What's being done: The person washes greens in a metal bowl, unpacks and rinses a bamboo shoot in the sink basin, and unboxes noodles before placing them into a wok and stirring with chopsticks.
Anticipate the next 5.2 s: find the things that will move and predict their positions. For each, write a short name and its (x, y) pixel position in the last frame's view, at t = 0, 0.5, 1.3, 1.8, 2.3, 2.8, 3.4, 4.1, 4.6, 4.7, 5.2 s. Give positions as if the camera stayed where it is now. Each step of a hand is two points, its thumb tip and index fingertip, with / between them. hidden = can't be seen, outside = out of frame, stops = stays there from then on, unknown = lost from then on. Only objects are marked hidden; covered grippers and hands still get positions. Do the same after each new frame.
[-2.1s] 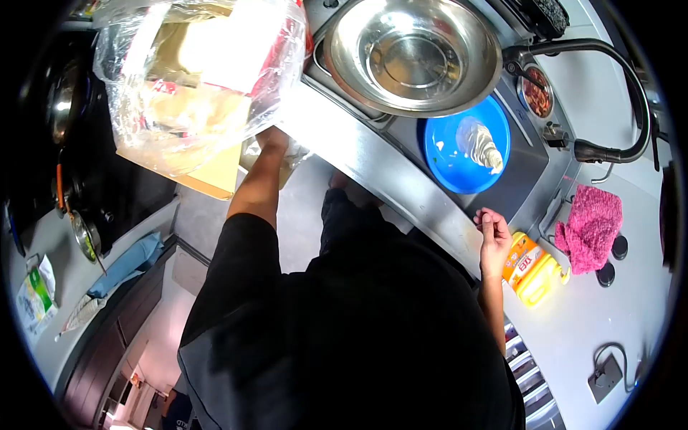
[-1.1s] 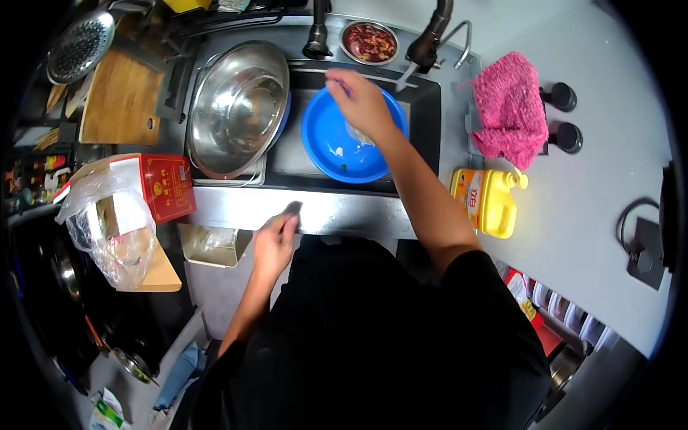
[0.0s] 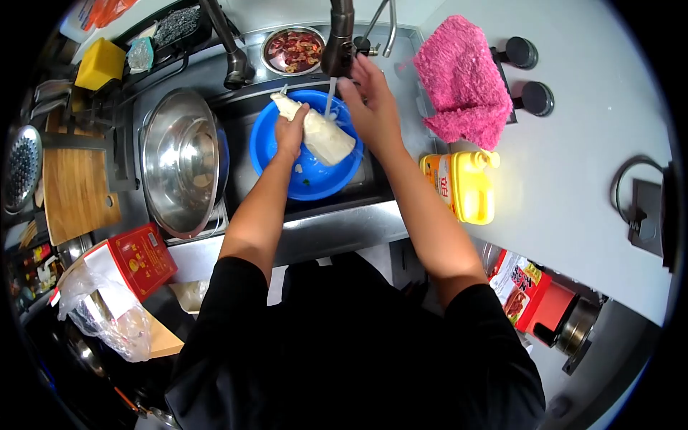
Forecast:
peeled bamboo shoot: (319, 131) (323, 142) (313, 125) (341, 122) (332, 123) (332, 122) (320, 117) (324, 120) (336, 139) (336, 138) (341, 165)
left hand: (308, 107)/(302, 106) (310, 107)/(311, 121) (278, 127)/(296, 117) (314, 104)/(340, 98) (303, 123)/(326, 110) (316, 110)/(329, 108) (307, 109)/(318, 107) (315, 105)/(329, 103) (326, 107)/(329, 106) (315, 101)/(324, 108) (310, 128)/(318, 147)
right hand: (340, 85)/(358, 60) (324, 148)/(330, 132) (317, 93)/(323, 101) (331, 94)/(350, 95) (330, 106)/(350, 102) (327, 114)/(350, 98) (328, 118)/(337, 96) (319, 142)/(341, 108) (327, 147)/(335, 126) (322, 147)/(338, 125) (312, 134)/(323, 145)

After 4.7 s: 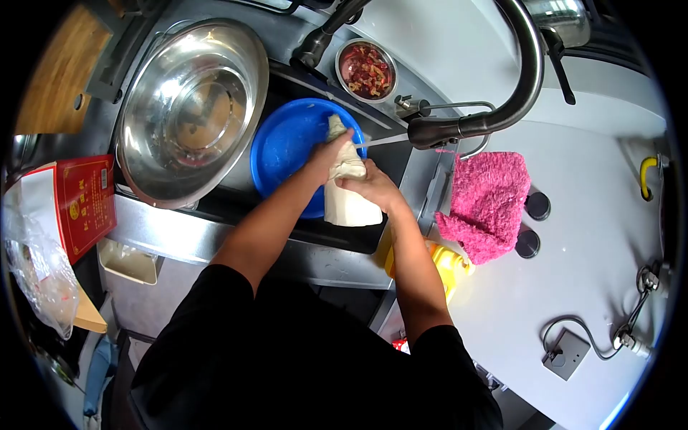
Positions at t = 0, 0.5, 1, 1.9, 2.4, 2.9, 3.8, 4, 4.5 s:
peeled bamboo shoot: (348, 175) (327, 194) (324, 183) (326, 169) (335, 151) (333, 138) (284, 186) (275, 184) (269, 182)
left hand: (352, 131)/(351, 138) (323, 146)/(314, 164) (329, 146)/(348, 166) (317, 159)/(323, 167) (324, 142)/(338, 140) (300, 115)/(326, 117) (273, 147)/(289, 153) (261, 144)/(280, 152) (255, 142)/(278, 148)
right hand: (341, 184)/(357, 165) (322, 153)/(320, 165) (344, 131)/(332, 135) (338, 146)/(339, 145) (379, 164)/(378, 153) (337, 165)/(377, 128) (313, 172)/(320, 164) (316, 145)/(331, 136) (315, 181)/(307, 172)

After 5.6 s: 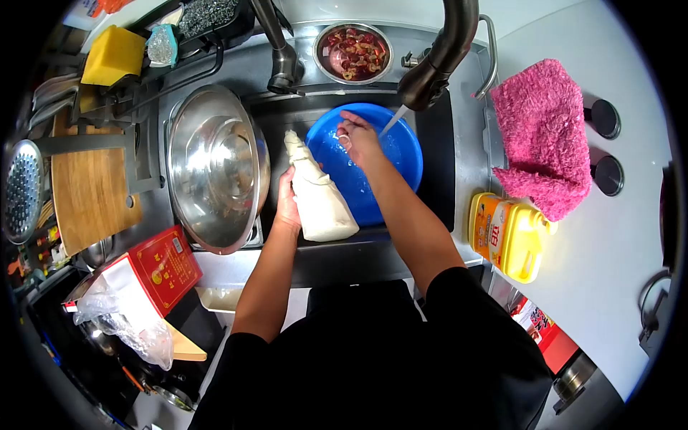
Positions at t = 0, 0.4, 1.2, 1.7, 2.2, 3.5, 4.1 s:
peeled bamboo shoot: (316, 193) (316, 193) (330, 184) (315, 224) (338, 227) (331, 201) (322, 172)
blue plastic basin: (363, 164) (363, 164) (363, 164) (363, 166) (375, 149) (331, 163) (328, 164)
left hand: (290, 166)/(317, 164) (286, 167)/(314, 165) (303, 149)/(342, 157) (292, 196)/(339, 201) (283, 211)/(300, 200) (307, 168)/(329, 179) (311, 146)/(292, 176)
right hand: (342, 118)/(341, 115) (336, 91)/(336, 97) (416, 155)/(422, 152) (431, 157)/(423, 169) (408, 169)/(418, 176) (376, 171)/(377, 176) (363, 160)/(363, 163)

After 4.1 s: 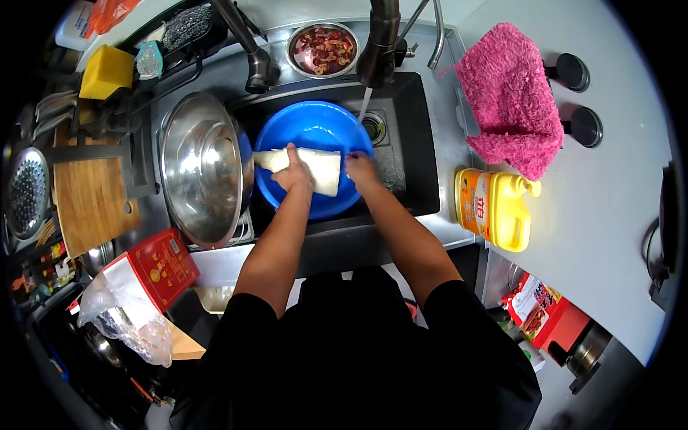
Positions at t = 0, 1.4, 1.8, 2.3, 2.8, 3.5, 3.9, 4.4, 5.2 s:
blue plastic basin: (314, 160) (314, 175) stops
white paper towel: hidden hidden hidden hidden hidden outside (186, 422) (244, 377) (344, 294)
left hand: (293, 142)/(278, 173) (317, 180)/(313, 181) (289, 166)/(309, 164) (249, 259)/(288, 252) (237, 361)/(247, 353) outside outside/(199, 426) (243, 343)/(265, 341) (246, 321)/(327, 278)
right hand: (346, 152)/(347, 155) (262, 72)/(267, 59) (318, 169)/(320, 155) (348, 304)/(321, 280) (336, 287)/(350, 272) outside (181, 411)/(180, 405) (255, 409)/(249, 392) (356, 262)/(335, 245)

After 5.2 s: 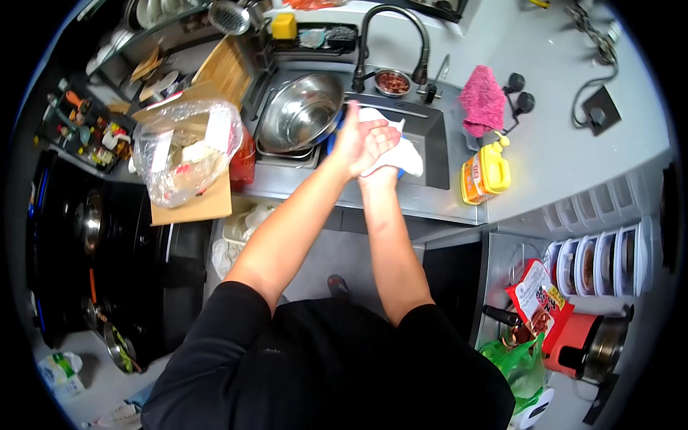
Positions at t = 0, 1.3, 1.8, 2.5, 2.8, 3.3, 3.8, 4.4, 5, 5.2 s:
white paper towel: (391, 148) (279, 248) hidden hidden hidden hidden hidden hidden hidden hidden
domed steel wok lid: (91, 223) (91, 223) (91, 223) (88, 219) (96, 220) (77, 186) (46, 177) (327, 15) (473, 88) (474, 89)
left hand: (352, 100)/(389, 122) (264, 233)/(287, 236) (212, 281)/(228, 280) (70, 221)/(65, 222) (76, 213)/(74, 214) (52, 184)/(54, 183) (38, 189)/(45, 178) (289, 24)/(300, 17) (454, 72)/(452, 67) (454, 72)/(452, 66)
right hand: (401, 133)/(392, 124) (269, 256)/(272, 244) (248, 216)/(250, 213) (208, 261)/(216, 260) (187, 267)/(193, 269) (176, 274)/(183, 274) (227, 281)/(234, 280) (344, 300)/(346, 299) (439, 297)/(438, 298) (446, 292)/(444, 294)

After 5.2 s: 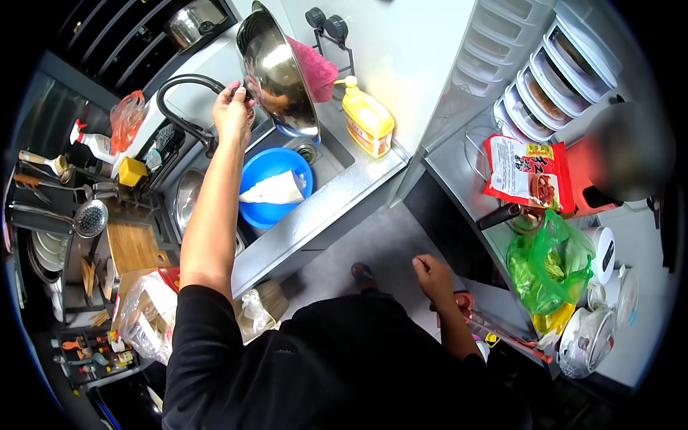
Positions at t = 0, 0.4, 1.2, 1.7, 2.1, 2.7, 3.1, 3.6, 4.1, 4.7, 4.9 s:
domed steel wok lid: (276, 73) (244, 32) (315, 10) (295, 18) stops
bundle of dried noodles: (167, 313) (167, 313) (167, 313) (167, 313) (167, 313) (169, 307) (172, 304) (159, 316) (133, 331) (127, 356) (110, 380)
left hand: (242, 87)/(238, 82) (208, 48)/(207, 43) (282, 25)/(277, 22) (275, 276)/(280, 270) (302, 419)/(291, 413) (235, 405)/(232, 403) (198, 388)/(198, 384) (165, 379)/(163, 374) (121, 332)/(116, 323) (161, 389)/(162, 385) (155, 417)/(155, 413)
right hand: (417, 260)/(418, 261) (415, 256)/(416, 256) (432, 261)/(434, 264) (327, 272)/(326, 270) (287, 319)/(286, 303) (173, 295)/(172, 287) (174, 290)/(171, 283) (169, 310)/(166, 301) (139, 320)/(134, 311) (129, 344)/(122, 334) (105, 366)/(99, 360)

